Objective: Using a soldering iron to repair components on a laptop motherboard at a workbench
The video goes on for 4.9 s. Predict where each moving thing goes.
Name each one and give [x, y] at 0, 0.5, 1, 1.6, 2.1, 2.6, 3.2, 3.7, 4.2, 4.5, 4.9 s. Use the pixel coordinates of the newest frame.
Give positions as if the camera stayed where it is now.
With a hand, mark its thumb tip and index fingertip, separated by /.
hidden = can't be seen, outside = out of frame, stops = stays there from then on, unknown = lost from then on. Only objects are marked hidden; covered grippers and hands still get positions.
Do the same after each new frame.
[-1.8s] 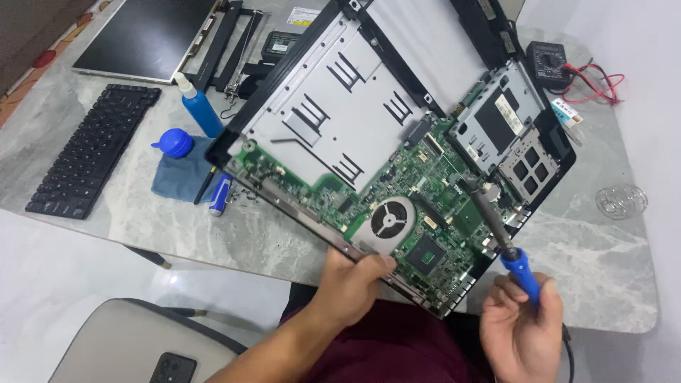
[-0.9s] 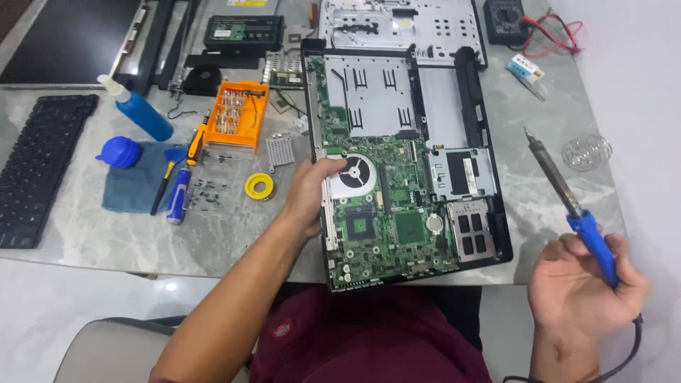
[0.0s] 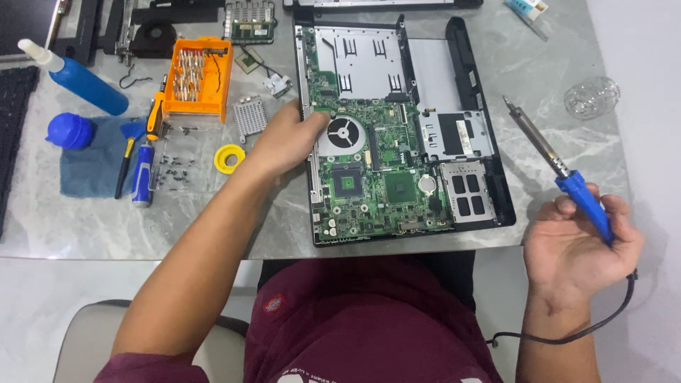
blue-handled soldering iron: [567, 179] [559, 181] [526, 208] [463, 241] [452, 242] [452, 244] [459, 239] [450, 249] [448, 258] [446, 260] [468, 223]
left hand: [324, 114]/[328, 111] [320, 115]/[299, 127] [322, 117]/[296, 120] [360, 245]/[350, 210] [360, 246]/[344, 198] [360, 245]/[344, 196] [359, 250]/[342, 190] [358, 251]/[318, 167] [356, 247]/[316, 167] stops
right hand: [615, 217]/[611, 204] [608, 214]/[605, 208] [597, 216]/[579, 229] [533, 238]/[519, 255] [517, 237]/[509, 258] [518, 241]/[510, 263] [517, 230]/[514, 249] [475, 246]/[500, 261] [471, 263]/[495, 274] [468, 270]/[490, 274] [521, 254]/[501, 241]

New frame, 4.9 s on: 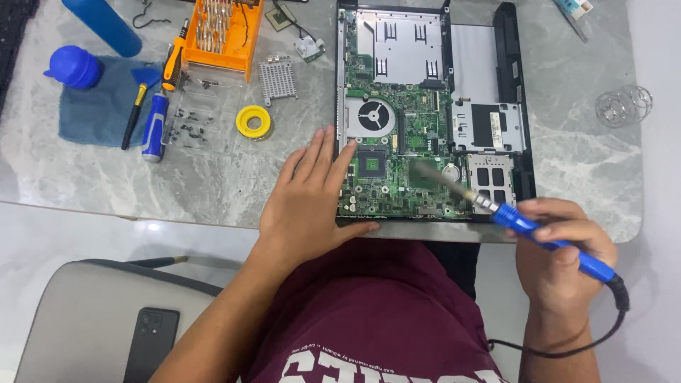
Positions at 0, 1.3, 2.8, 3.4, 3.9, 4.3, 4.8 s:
blue-handled soldering iron: [507, 216] [473, 222] [481, 215] [479, 215] [470, 213] [484, 212] [503, 199]
right hand: [565, 251]/[538, 238] [524, 203]/[531, 232] [533, 196]/[546, 224] [531, 197]/[542, 221] [515, 189]/[525, 221] [530, 190]/[547, 215] [554, 173]/[568, 196]

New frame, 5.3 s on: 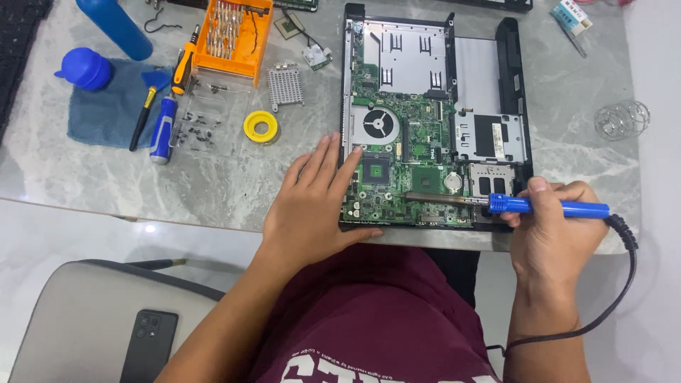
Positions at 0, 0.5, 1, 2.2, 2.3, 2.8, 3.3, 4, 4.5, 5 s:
blue-handled soldering iron: [499, 203] [498, 202] [497, 201] [536, 190] [575, 176] [467, 197] [436, 189] [489, 181] [485, 201] [487, 203]
left hand: [383, 234]/[359, 148] [383, 235]/[359, 148] [382, 234]/[358, 147] [380, 224]/[331, 128] [356, 202]/[342, 168] [481, 278]/[493, 263] [458, 256]/[468, 258] [451, 314]/[462, 306] [381, 232]/[365, 220] [374, 224]/[357, 224]
right hand: [535, 178]/[551, 205] [536, 175]/[550, 205] [535, 175]/[549, 202] [615, 221]/[590, 213] [638, 230]/[626, 216] [456, 265]/[467, 259] [488, 287]/[486, 221] [510, 213]/[514, 189] [505, 213]/[503, 199] [508, 213]/[512, 199]

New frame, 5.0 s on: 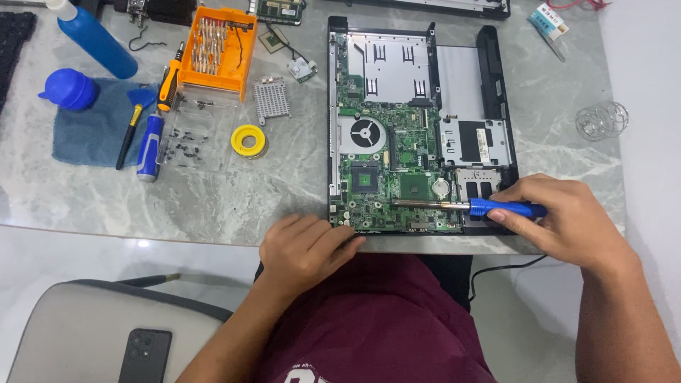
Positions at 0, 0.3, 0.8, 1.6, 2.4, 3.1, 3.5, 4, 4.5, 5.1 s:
blue-handled soldering iron: [473, 207] [472, 207] [472, 207] [473, 206] [389, 215] [237, 179] [182, 180] [193, 179] [226, 161] [245, 156]
left hand: [363, 234]/[346, 235] [364, 235]/[345, 235] [363, 235]/[339, 239] [364, 236]/[340, 240] [388, 271]/[399, 240] [241, 202]/[278, 198] [198, 199]/[223, 188] [216, 199]/[231, 185] [258, 187]/[257, 174] [272, 188]/[269, 171]
right hand: [495, 217]/[498, 202] [493, 218]/[496, 203] [493, 219]/[498, 206] [493, 216]/[497, 201] [420, 250]/[426, 234] [293, 261]/[288, 225] [291, 162]/[292, 144] [223, 159]/[209, 142] [399, 121]/[407, 114] [548, 45]/[557, 29]

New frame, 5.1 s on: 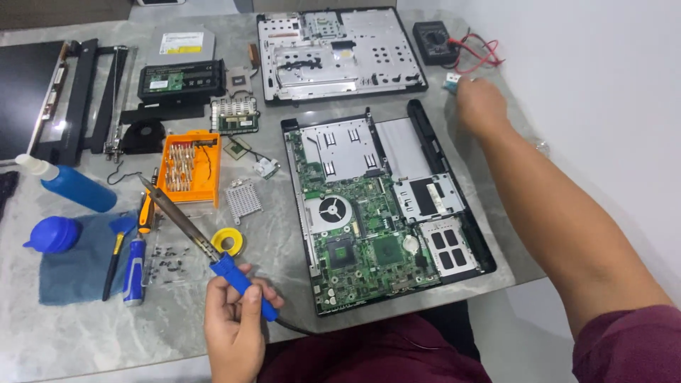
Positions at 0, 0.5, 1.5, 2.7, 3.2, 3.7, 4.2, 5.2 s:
blue-handled soldering iron: [223, 265] [245, 261] [279, 264] [270, 265] [270, 266] [271, 267] [278, 267] [306, 287]
metal tweezers: [458, 103] [455, 98] [380, 263] [378, 241] [372, 263] [372, 265] [383, 235] [393, 199]
left hand: [254, 288]/[248, 272] [267, 291]/[263, 269] [286, 293]/[282, 280] [278, 296]/[283, 280] [277, 297]/[280, 281] [278, 298]/[280, 280] [283, 302]/[279, 283] [306, 319]/[296, 302]
right hand: [465, 104]/[468, 91] [467, 106]/[456, 97] [378, 268]/[378, 268] [377, 246]/[373, 243] [375, 260]/[373, 260] [373, 261]/[374, 264] [379, 239]/[379, 233] [397, 207]/[398, 198]

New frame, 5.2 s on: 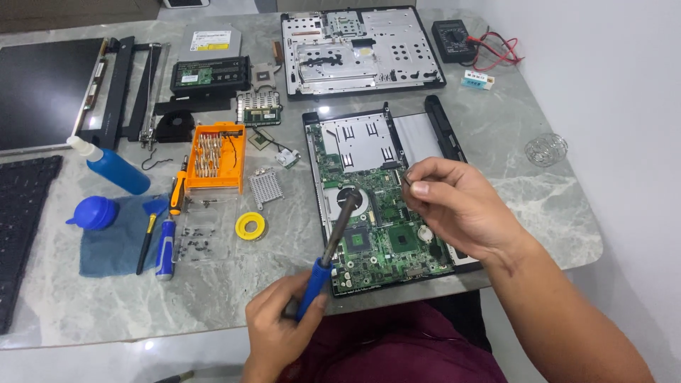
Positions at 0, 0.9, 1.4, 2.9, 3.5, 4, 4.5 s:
blue-handled soldering iron: [322, 266] [263, 295] [259, 298] [349, 270] [456, 270] [503, 204] [479, 202]
metal tweezers: [408, 181] [281, 200] [272, 211] [515, 207] [494, 200] stops
left hand: [322, 295]/[313, 279] [274, 326]/[285, 303] [272, 327]/[280, 311] [366, 306]/[363, 287] [474, 341]/[443, 298] [365, 287]/[352, 261] [357, 274]/[347, 268]
right hand: [412, 190]/[413, 182] [288, 200]/[284, 200] [285, 214]/[279, 206] [526, 215]/[531, 204] [448, 305]/[445, 299] [506, 236]/[506, 226] [501, 224]/[502, 212]

